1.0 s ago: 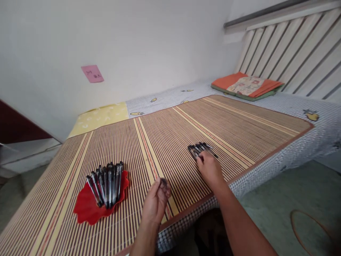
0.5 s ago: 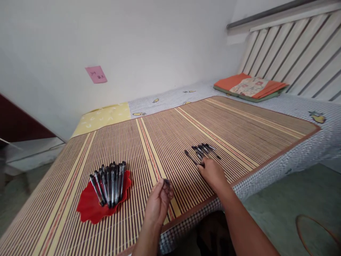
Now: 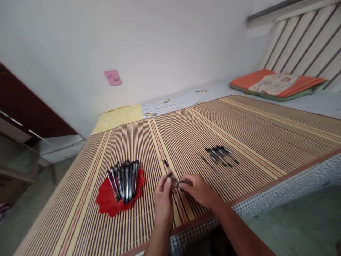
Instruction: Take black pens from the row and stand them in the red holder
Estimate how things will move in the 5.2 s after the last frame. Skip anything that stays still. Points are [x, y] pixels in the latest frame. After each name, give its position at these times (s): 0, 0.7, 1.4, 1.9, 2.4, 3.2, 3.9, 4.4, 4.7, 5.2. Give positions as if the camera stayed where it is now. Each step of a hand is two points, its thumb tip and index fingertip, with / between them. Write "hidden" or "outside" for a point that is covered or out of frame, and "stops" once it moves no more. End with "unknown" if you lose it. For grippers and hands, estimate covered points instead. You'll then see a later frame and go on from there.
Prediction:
clear pen barrel with black grip: [170, 174] [169, 179] [165, 181] [159, 181] [174, 184] [174, 185] [182, 191] [182, 191] [184, 191] [185, 193]
thin black ink refill: [204, 160] [205, 161] [175, 168] [167, 176] [182, 180] [183, 184] [202, 163] [204, 162] [206, 164] [194, 173]
small black pen cap: [168, 176] [170, 176] [169, 178] [165, 179] [178, 184] [179, 185] [187, 186] [187, 187] stops
left hand: [169, 178]/[169, 173] [169, 179]/[170, 174] [173, 180]/[171, 176] [169, 179]/[168, 179] [182, 185]/[183, 188] [181, 186]/[184, 188] [181, 183]/[190, 188] [181, 184]/[190, 189] [184, 187]/[191, 192] [185, 187]/[190, 190]
right hand: [179, 185]/[179, 188] [212, 165]/[212, 164] [180, 175]/[180, 178] [172, 180]/[171, 181] [184, 168]/[180, 168] [186, 170]/[184, 171] [215, 152]/[213, 153] [215, 152]/[213, 152] [217, 151]/[214, 151] [198, 162]/[194, 159]

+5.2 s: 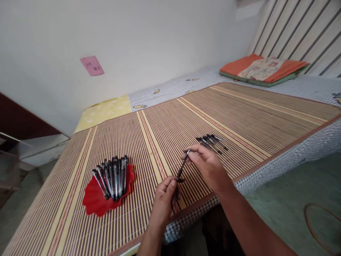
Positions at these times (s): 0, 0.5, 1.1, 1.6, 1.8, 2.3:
left hand: [175, 179]/[182, 181] [172, 179]/[174, 179] stops
right hand: [188, 153]/[183, 151] [174, 165]/[173, 165] [175, 164]/[174, 162] stops

